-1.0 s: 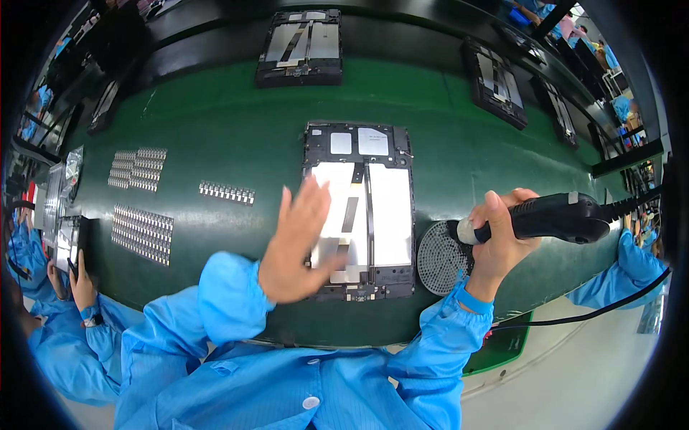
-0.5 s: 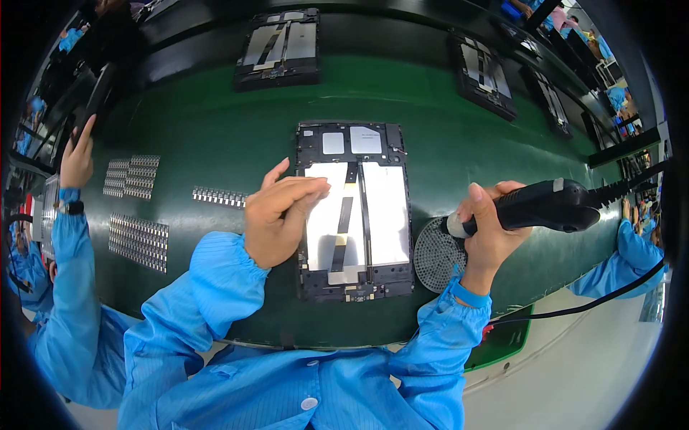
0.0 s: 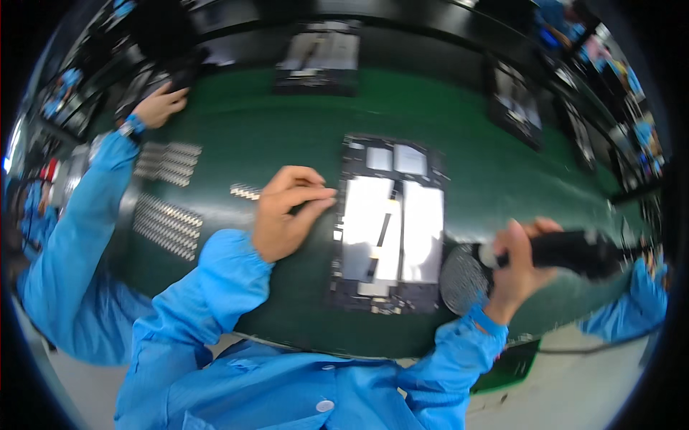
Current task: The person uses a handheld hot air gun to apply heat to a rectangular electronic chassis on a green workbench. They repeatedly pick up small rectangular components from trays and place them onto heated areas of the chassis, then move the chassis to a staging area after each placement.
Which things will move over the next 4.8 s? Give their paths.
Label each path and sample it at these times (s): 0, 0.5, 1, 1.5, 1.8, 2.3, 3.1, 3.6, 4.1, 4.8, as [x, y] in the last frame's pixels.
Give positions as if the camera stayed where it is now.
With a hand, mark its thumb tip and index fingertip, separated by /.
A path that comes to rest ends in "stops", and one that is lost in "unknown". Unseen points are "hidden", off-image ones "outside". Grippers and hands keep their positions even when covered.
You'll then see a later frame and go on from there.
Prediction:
black corded electric screwdriver: [551, 250] [523, 228] [436, 149] [407, 138] [393, 135] [390, 143] [461, 159] [555, 264] [555, 253] [549, 255]
short strip of metal brackets: [250, 192] [250, 192] [250, 192] [250, 192] [250, 192] [250, 192] [261, 195] [268, 197] [266, 202] [271, 198]
left hand: [324, 202]/[328, 191] [347, 205]/[346, 203] [355, 199]/[350, 192] [356, 199]/[349, 196] [354, 196]/[349, 196] [351, 196]/[349, 194] [309, 189]/[312, 183] [240, 199]/[237, 192] [239, 206]/[236, 195] [246, 212]/[233, 200]
right hand: [513, 225]/[539, 219] [461, 204]/[508, 178] [371, 149]/[404, 118] [345, 142]/[380, 108] [336, 141]/[369, 106] [324, 154]/[354, 124] [383, 141]/[441, 88] [528, 250]/[549, 231] [508, 232]/[534, 226] [509, 233]/[537, 227]

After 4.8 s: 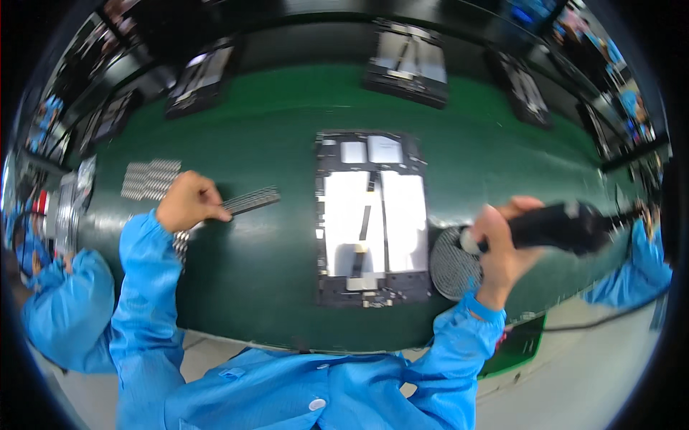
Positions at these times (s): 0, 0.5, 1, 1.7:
black corded electric screwdriver: [536, 228] [447, 146] [357, 102] [361, 106]
left hand: [227, 218]/[214, 208] [249, 221]/[240, 216] [259, 192]/[259, 179] [331, 299]/[346, 278]
right hand: [490, 209]/[520, 199] [356, 146]/[403, 106] [300, 121]/[323, 91] [302, 126]/[326, 98]

